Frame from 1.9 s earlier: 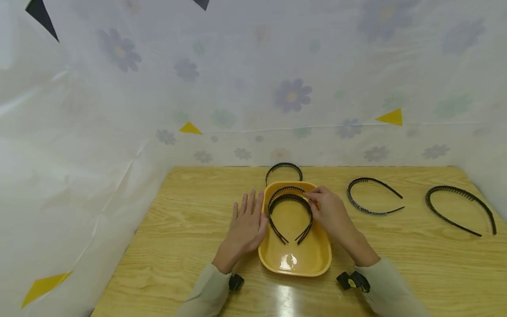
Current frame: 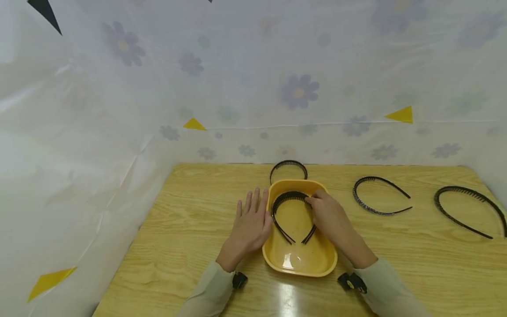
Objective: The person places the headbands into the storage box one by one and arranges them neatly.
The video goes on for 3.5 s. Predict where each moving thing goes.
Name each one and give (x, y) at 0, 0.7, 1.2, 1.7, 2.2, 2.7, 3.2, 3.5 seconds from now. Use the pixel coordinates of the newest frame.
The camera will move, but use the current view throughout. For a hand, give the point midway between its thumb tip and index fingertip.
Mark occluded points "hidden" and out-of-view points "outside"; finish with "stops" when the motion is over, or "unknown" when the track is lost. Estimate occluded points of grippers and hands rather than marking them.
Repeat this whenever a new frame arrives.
right hand: (311, 202) (309, 202) (313, 198) (329, 190) (336, 184) (327, 177) (318, 171) (313, 172)

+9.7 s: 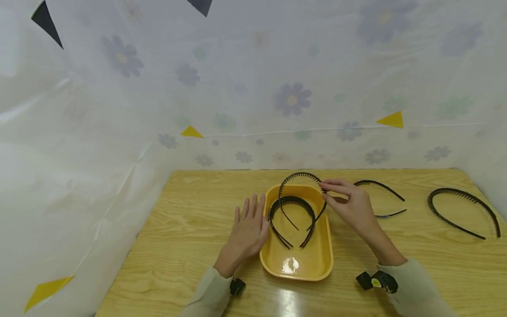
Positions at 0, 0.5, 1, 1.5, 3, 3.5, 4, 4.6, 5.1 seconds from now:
black toothed headband: (301, 175) (299, 180) (296, 183) (293, 187) (290, 193) stops
right hand: (323, 191) (322, 195) (318, 197) (314, 200) (309, 204) stops

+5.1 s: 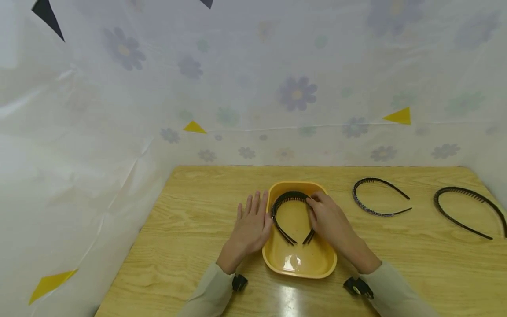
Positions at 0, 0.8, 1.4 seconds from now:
right hand: (309, 204) (327, 192) (361, 179)

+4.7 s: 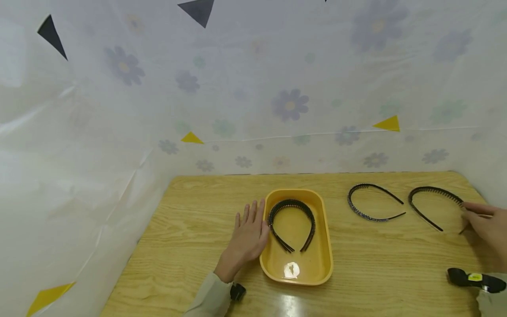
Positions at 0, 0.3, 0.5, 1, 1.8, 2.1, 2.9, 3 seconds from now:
black toothed headband: (429, 188) (422, 188) (418, 188) (422, 186) (408, 178) (395, 169) (371, 169) (369, 168)

